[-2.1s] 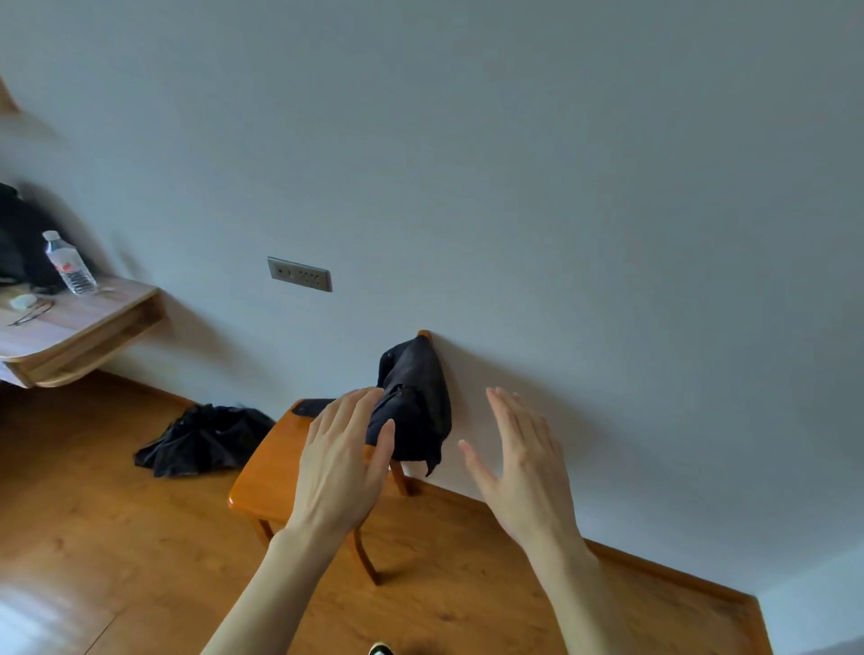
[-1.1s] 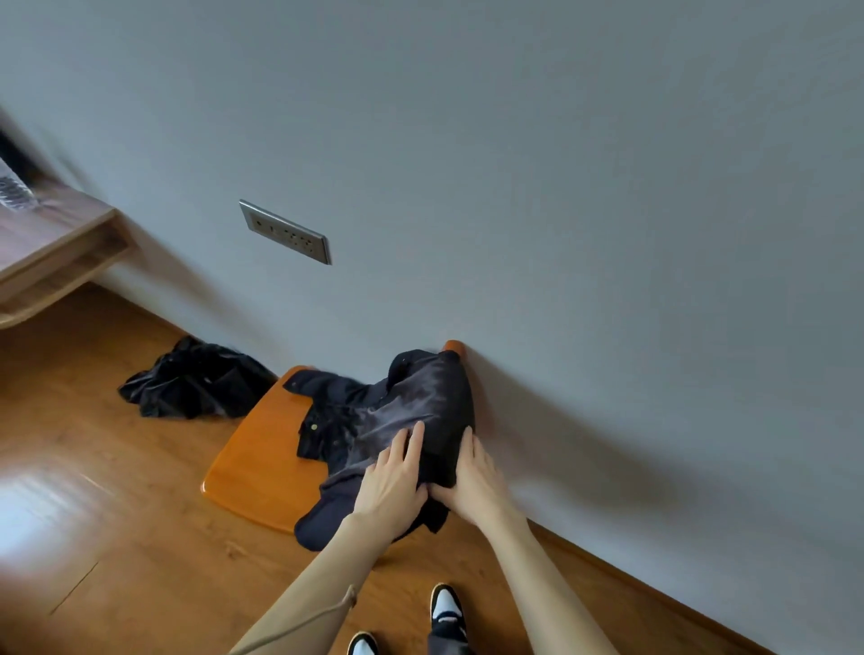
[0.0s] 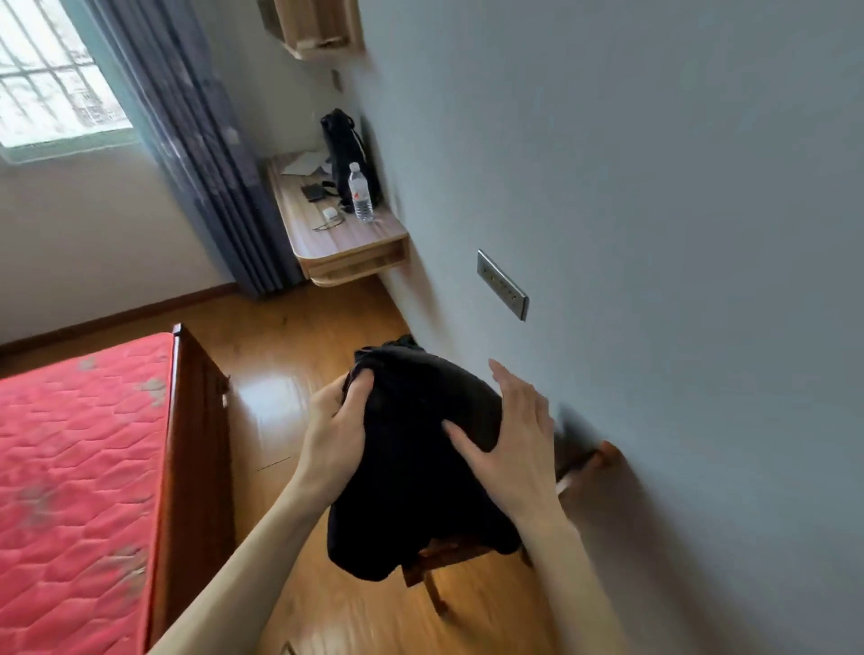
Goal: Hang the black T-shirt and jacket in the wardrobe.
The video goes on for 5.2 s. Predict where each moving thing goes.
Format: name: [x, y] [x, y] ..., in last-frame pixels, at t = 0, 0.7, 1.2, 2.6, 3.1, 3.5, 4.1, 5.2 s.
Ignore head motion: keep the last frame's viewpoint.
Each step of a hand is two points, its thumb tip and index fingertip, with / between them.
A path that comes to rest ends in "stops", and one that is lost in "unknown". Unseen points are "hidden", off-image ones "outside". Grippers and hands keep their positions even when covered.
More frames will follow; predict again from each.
black jacket: [412, 452] [191, 547] outside outside hidden hidden hidden hidden
left hand: [368, 370]/[390, 401] [30, 543]/[88, 536] outside unknown
right hand: [447, 422]/[489, 369] [177, 435]/[160, 432] outside unknown

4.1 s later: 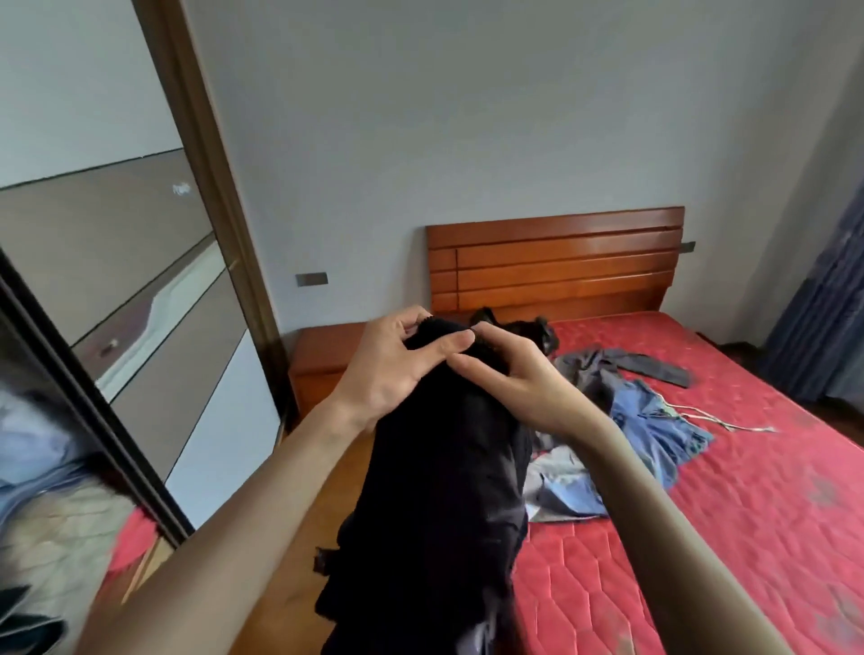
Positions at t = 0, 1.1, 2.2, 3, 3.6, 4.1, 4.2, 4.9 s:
black jacket: [439, 493] [222, 387] [27, 319] [44, 315] [24, 298] outside outside outside
left hand: [470, 334]/[453, 343] [160, 312]/[149, 319] outside outside outside outside outside outside
right hand: [455, 352]/[456, 361] [245, 289]/[242, 246] outside outside outside [7, 178]/[26, 185] outside/[19, 182] outside

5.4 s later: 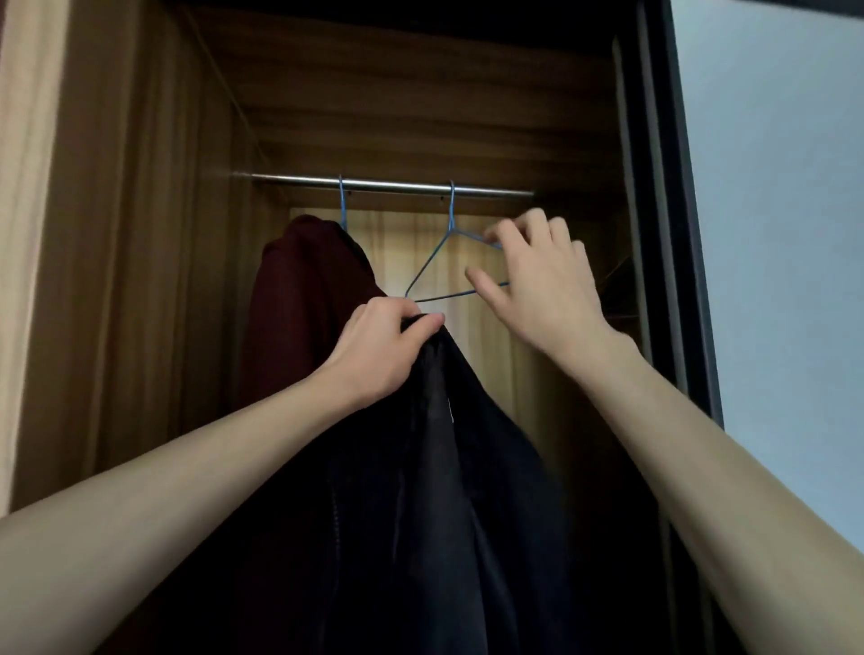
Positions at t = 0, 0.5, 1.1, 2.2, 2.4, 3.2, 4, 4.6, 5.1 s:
black jacket: [425, 513] [407, 486] [398, 548] outside outside outside outside outside outside
blue wire hanger: [452, 266] [446, 260] [434, 353] outside outside outside [529, 651] outside [431, 623]
left hand: [436, 311]/[418, 347] [432, 322]/[407, 355] [398, 368]/[374, 406] [403, 539]/[344, 589] [446, 589]/[384, 601] outside [504, 590]/[388, 637] outside [363, 628]/outside
right hand: [468, 273]/[490, 246] [476, 252]/[478, 247] [435, 300]/[425, 320] outside outside outside outside outside [641, 614]/[653, 588]

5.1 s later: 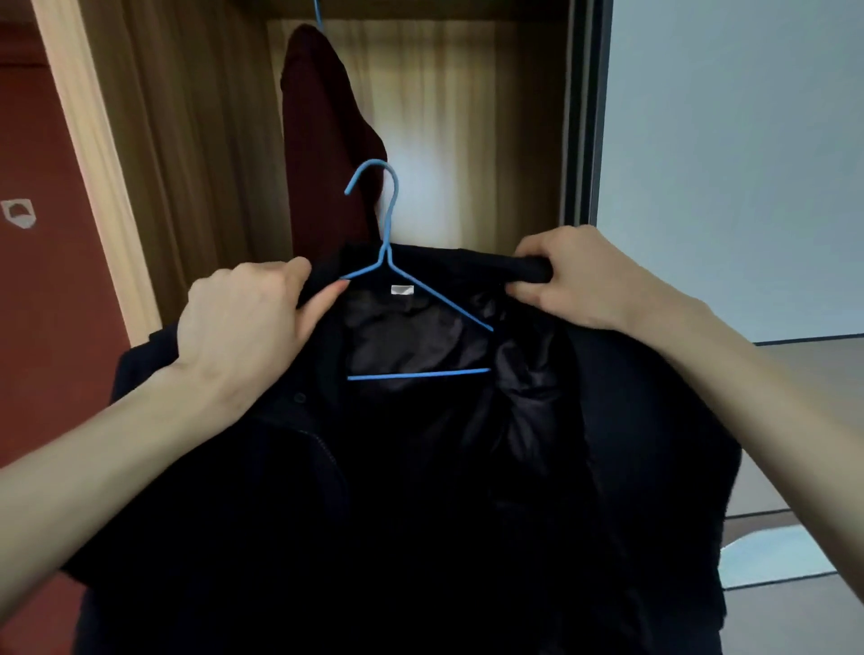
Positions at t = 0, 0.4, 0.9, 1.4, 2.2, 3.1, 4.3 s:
black jacket: [412, 466] [427, 481] [437, 483] [417, 488] [426, 465] [420, 389] [518, 338]
blue wire hanger: [391, 317] [379, 345] [410, 358] [425, 360] [415, 344] [405, 307] [517, 277]
left hand: [340, 285]/[278, 308] [322, 314]/[286, 350] [360, 325]/[303, 362] [366, 323]/[313, 357] [405, 294]/[402, 310] [398, 246]/[397, 266] [499, 209]/[490, 256]
right hand: [499, 294]/[512, 285] [566, 310]/[557, 288] [559, 329]/[553, 302] [483, 367]/[492, 360] [477, 335]/[458, 306] [440, 284]/[460, 294] [562, 263]/[560, 259]

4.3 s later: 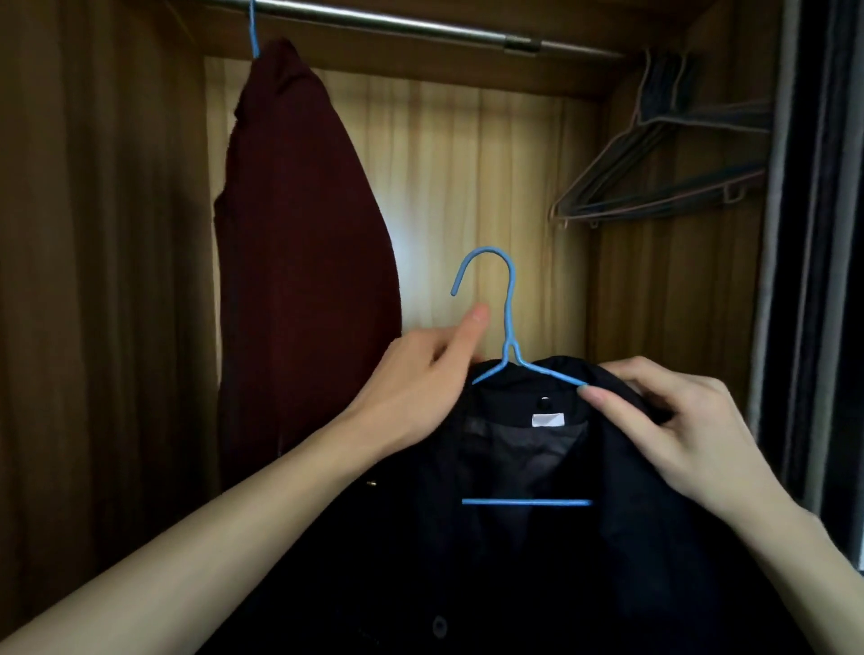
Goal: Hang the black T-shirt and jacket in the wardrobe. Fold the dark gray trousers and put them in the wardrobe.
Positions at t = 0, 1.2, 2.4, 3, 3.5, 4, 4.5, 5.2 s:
black jacket: [520, 540] [506, 340] [460, 232] [435, 260] [411, 278] [379, 346] [420, 433] [420, 433]
blue wire hanger: [517, 419] [514, 153] [414, 80] [387, 113] [363, 108] [371, 62] [371, 62] hidden
left hand: [488, 306]/[470, 377] [368, 239]/[331, 231] [395, 100]/[376, 86] [385, 115]/[367, 115] [337, 127]/[338, 129] [312, 160]/[307, 134] outside/[299, 500] outside
right hand: [590, 397]/[586, 389] [570, 102]/[588, 110] [442, 31]/[471, 23] [420, 82]/[427, 75] [376, 96]/[395, 103] [372, 170]/[408, 93] [531, 623]/[572, 474] unknown

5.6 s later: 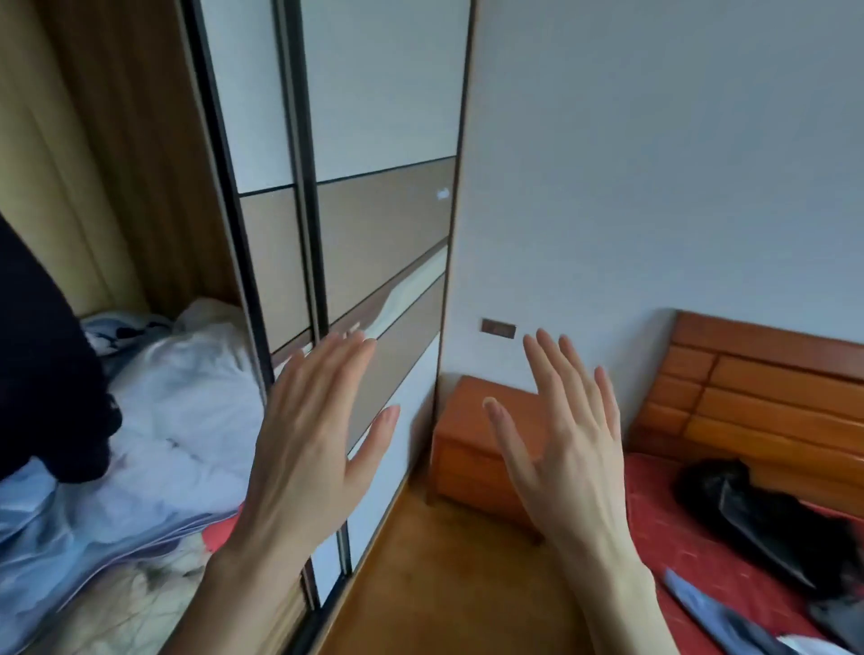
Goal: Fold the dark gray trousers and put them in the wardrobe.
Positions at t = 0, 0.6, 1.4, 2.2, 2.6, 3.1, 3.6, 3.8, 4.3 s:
dark gray trousers: [840, 619] [840, 619] [840, 619] [840, 619] [840, 619] [840, 619] outside outside outside
left hand: [386, 400]/[366, 343] [714, 462]/[696, 408] outside outside outside outside outside outside outside
right hand: [497, 398]/[533, 339] [826, 498]/outside outside outside outside outside outside outside outside

